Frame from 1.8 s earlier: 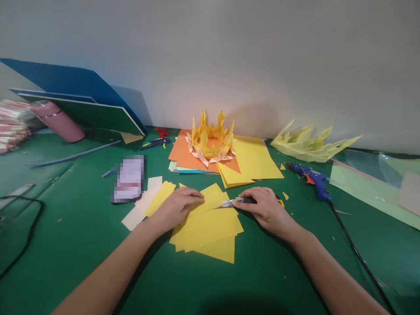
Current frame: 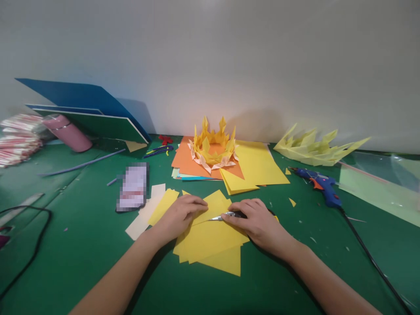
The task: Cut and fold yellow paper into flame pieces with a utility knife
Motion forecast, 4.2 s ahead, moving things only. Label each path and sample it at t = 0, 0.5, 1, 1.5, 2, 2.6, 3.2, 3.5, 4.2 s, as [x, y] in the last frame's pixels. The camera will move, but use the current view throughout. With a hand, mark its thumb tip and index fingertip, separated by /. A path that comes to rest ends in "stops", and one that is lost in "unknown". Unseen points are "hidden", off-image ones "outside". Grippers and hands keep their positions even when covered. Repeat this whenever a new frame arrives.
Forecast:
yellow and black utility knife: [238, 215] [235, 216] [234, 217] [231, 219] [230, 224] [251, 200] [256, 201] stops
folded yellow paper triangle: [215, 205] [215, 205] [215, 205] [215, 205] [215, 206] [218, 208] [219, 207] [245, 177] [247, 180]
yellow paper strip: hidden hidden hidden hidden hidden [204, 222] [190, 207] [169, 194] [163, 203]
yellow paper sheet: [212, 235] [212, 235] [212, 235] [212, 235] [212, 235] [212, 235] [212, 235] [212, 235] [213, 223]
left hand: [199, 208]/[209, 211] [199, 208]/[210, 211] [198, 209]/[209, 211] [198, 209]/[209, 211] [200, 208]/[210, 207] [198, 214]/[211, 209] [185, 205]/[193, 200] [169, 196]/[165, 177] [205, 227]/[205, 202]
right hand: [237, 216]/[221, 217] [235, 218]/[219, 218] [233, 220]/[217, 219] [232, 221]/[215, 221] [232, 225]/[214, 225] [239, 209]/[227, 200] [241, 203]/[236, 200] [259, 188]/[256, 181] [225, 218]/[220, 199]

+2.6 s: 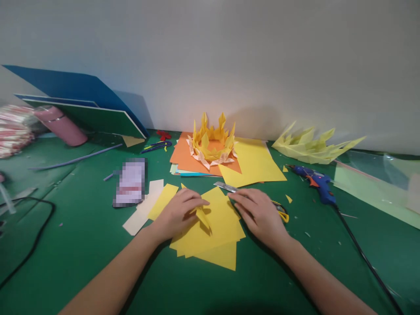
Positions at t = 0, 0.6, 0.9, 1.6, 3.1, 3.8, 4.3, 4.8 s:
yellow and black utility knife: [249, 196] [259, 200] stops
folded yellow paper triangle: [217, 204] [218, 202] [244, 173] [260, 188] stops
yellow paper strip: [203, 218] [189, 202] [168, 190] [160, 198] stops
yellow paper sheet: [209, 235] [209, 235] [209, 235] [211, 218] [224, 190] [215, 199] [224, 197] [219, 194]
left hand: [196, 210]/[209, 205] [184, 201]/[192, 196] [168, 192]/[163, 173] [203, 223]/[203, 198] [209, 209]/[204, 194] [196, 194]/[189, 189] [215, 216]/[213, 207] [212, 210]/[208, 216]
right hand: [237, 205]/[225, 196] [239, 199]/[235, 196] [257, 184]/[254, 178] [223, 213]/[218, 196] [243, 194]/[248, 184] [224, 225]/[223, 197] [224, 212]/[228, 215] [227, 215]/[238, 185]

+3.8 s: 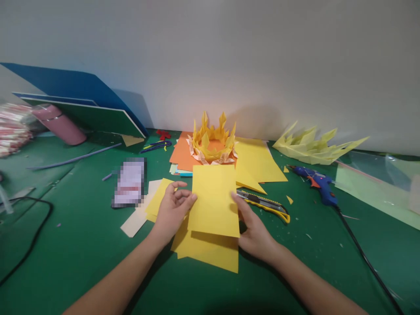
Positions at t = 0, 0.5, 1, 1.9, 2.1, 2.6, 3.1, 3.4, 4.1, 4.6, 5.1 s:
yellow paper sheet: [215, 200] [224, 199] [219, 195] [224, 194] [224, 194] [227, 194] [231, 191] [232, 190] [234, 190] [233, 190] [227, 193]
left hand: [196, 195]/[188, 190] [215, 217]/[212, 208] [212, 211]/[208, 217] [217, 219]/[208, 199] [218, 220]/[209, 200] [217, 221]/[211, 213] [218, 224]/[213, 217] [218, 227]/[215, 217] [218, 228]/[213, 213] [218, 228]/[224, 221] [214, 217]/[210, 216]
right hand: [224, 226]/[223, 198] [224, 213]/[227, 216] [227, 216]/[238, 185] [216, 210]/[212, 202] [217, 207]/[213, 202] [219, 206]/[215, 201] [220, 202]/[218, 197] [223, 200]/[220, 196] [224, 200]/[222, 195] [223, 201]/[220, 195] [216, 208]/[213, 202]

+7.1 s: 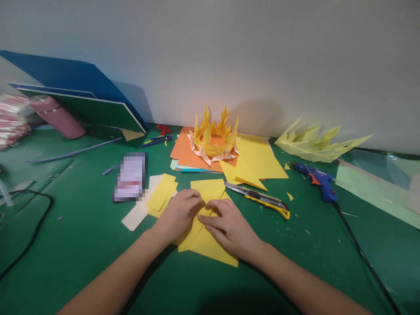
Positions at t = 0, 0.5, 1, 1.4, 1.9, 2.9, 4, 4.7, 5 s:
yellow paper sheet: [209, 195] [208, 199] [208, 203] [207, 201] [207, 201] [210, 210] [208, 214] [208, 211] [209, 204]
left hand: [198, 202]/[204, 209] [194, 225]/[205, 208] [195, 225]/[205, 208] [203, 209]/[198, 183] [199, 204]/[197, 180] [190, 203]/[198, 213] [196, 203]/[209, 205] [196, 198]/[203, 206] [205, 209]/[202, 208]
right hand: [208, 222]/[196, 220] [207, 235]/[198, 236] [228, 198]/[222, 197] [227, 198]/[222, 197] [226, 198]/[221, 197] [238, 213]/[230, 221] [226, 225]/[215, 223] [217, 217]/[216, 222] [217, 209]/[217, 214]

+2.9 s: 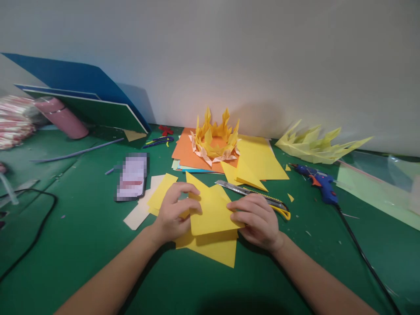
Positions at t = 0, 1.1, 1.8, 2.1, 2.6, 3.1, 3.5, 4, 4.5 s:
yellow paper sheet: [211, 210] [209, 214] [209, 211] [210, 204] stops
left hand: [191, 203]/[199, 212] [197, 203]/[210, 205] [198, 198]/[204, 206] [206, 209]/[203, 208] [201, 204]/[200, 206] [202, 203]/[198, 207] [201, 203]/[198, 207] [201, 202]/[198, 207] [202, 201]/[205, 208]
right hand: [239, 213]/[231, 221] [226, 225]/[216, 222] [218, 217]/[217, 222] [218, 209]/[218, 214] [218, 206]/[219, 203] [221, 202]/[221, 198] [219, 202]/[220, 199] [218, 202]/[218, 206] [219, 202]/[218, 206]

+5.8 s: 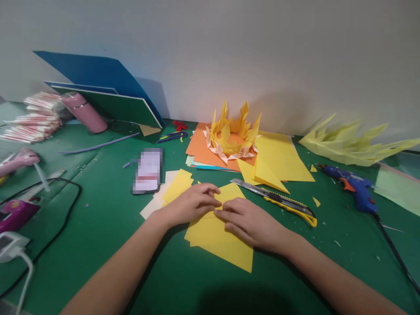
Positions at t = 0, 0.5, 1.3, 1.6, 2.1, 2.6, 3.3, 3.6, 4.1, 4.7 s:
yellow and black utility knife: [275, 198] [275, 198] [275, 198] [266, 194] [261, 192] [254, 206] [259, 208] [262, 209] [259, 212] [261, 214]
left hand: [214, 205]/[221, 208] [216, 208]/[222, 209] [216, 218]/[220, 211] [219, 213]/[222, 210] [221, 212]/[227, 214] [220, 209]/[221, 210] [217, 205]/[221, 207] [215, 209]/[220, 207] [216, 208]/[220, 208] [214, 206]/[221, 207]
right hand: [224, 225]/[213, 219] [230, 225]/[219, 216] [251, 223]/[238, 216] [267, 200]/[262, 191] [265, 200]/[260, 187] [258, 209]/[246, 202] [261, 210]/[245, 205] [264, 211]/[247, 207] [264, 215]/[248, 208] [268, 217]/[250, 210]

